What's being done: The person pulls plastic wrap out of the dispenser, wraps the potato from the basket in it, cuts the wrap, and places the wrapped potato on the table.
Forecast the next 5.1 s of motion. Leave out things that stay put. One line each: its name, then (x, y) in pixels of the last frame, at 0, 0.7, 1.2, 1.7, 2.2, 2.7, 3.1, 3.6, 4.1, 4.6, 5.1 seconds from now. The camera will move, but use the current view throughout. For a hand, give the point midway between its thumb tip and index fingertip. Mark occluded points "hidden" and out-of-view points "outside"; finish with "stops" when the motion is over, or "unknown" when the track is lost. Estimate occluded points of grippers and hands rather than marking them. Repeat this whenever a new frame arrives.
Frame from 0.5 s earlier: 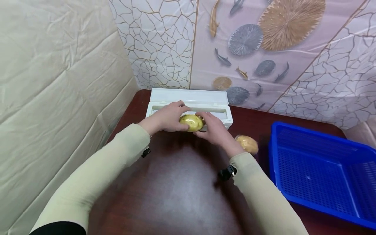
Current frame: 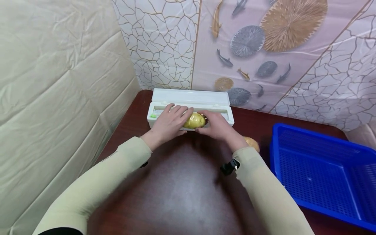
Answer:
yellow potato: (194, 120) (192, 116) (192, 114) (193, 113) (193, 111) (193, 100) (194, 93) (194, 90) (193, 106) (192, 136) (188, 141)
sheet of clear plastic wrap: (194, 121) (192, 117) (192, 115) (192, 113) (191, 112) (192, 103) (192, 98) (191, 94) (188, 107) (190, 134) (186, 138)
left hand: (193, 121) (192, 117) (192, 115) (192, 115) (192, 112) (193, 104) (194, 97) (194, 94) (193, 110) (191, 135) (192, 141)
right hand: (200, 121) (202, 118) (202, 117) (202, 115) (201, 114) (204, 104) (205, 97) (206, 94) (206, 109) (202, 135) (200, 139)

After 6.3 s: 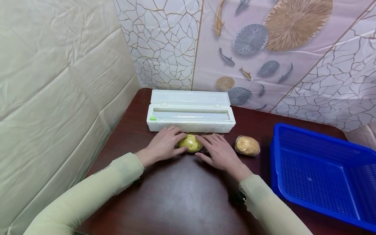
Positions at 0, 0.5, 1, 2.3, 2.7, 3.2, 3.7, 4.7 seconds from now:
sheet of clear plastic wrap: (190, 140) (182, 141) stops
green slide cutter: (153, 118) (153, 118) (153, 118) (151, 118) (153, 118) (165, 119) (192, 119) hidden
left hand: (191, 141) (167, 118) (161, 119) (158, 121) stops
right hand: (199, 144) (198, 132) (179, 123) (157, 118) (161, 118) (172, 118) (198, 119) unknown

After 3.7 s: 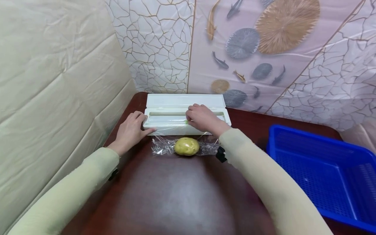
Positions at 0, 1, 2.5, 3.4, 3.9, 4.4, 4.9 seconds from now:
green slide cutter: (187, 121) hidden hidden (227, 121) stops
left hand: (155, 126) (155, 125) (161, 133) (159, 142) (157, 147) (159, 156) (172, 144)

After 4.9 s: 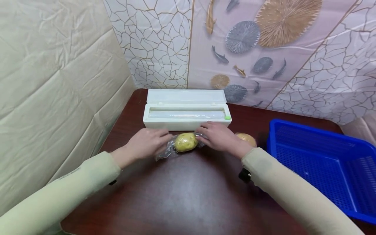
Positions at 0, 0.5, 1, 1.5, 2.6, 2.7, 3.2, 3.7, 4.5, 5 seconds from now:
yellow potato: (186, 142) (186, 142) (187, 144) (193, 151) (199, 155) (199, 155) (200, 155) (201, 155) (200, 157) (198, 157)
sheet of clear plastic wrap: (184, 143) (184, 144) (186, 146) (192, 153) (197, 157) (197, 157) (199, 157) (199, 157) (195, 161) (193, 162)
left hand: (173, 141) (184, 139) (187, 143) (191, 152) (199, 154) (200, 153) (202, 158) (203, 157) (202, 155) (199, 150)
right hand: (200, 136) (196, 136) (201, 133) (213, 152) (219, 141) (219, 140) (219, 138) (219, 133) (207, 146) (204, 158)

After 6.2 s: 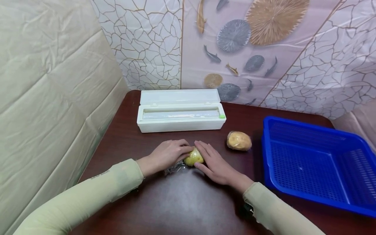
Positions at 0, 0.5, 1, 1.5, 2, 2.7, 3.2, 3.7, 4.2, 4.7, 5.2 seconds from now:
left hand: (196, 151) (197, 152) (201, 160) (201, 162) (200, 162) (200, 161) (200, 160) (195, 160) (193, 156) (197, 157) (196, 157)
right hand: (199, 152) (207, 148) (211, 156) (215, 143) (211, 137) (208, 133) (207, 135) (203, 140) (200, 150) (200, 156) (197, 160)

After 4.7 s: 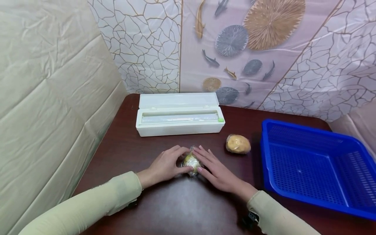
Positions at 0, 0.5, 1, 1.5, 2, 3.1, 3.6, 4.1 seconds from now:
yellow potato: (192, 162) (192, 162) (192, 162) (192, 161) (190, 158) (213, 167) hidden hidden
sheet of clear plastic wrap: (192, 162) (192, 162) (192, 162) (192, 161) (190, 158) (213, 167) hidden hidden
left hand: (196, 160) (196, 160) (195, 160) (194, 158) (190, 154) (186, 146) (184, 148) unknown
right hand: (199, 160) (197, 163) (198, 156) (197, 159) (197, 162) (215, 166) unknown

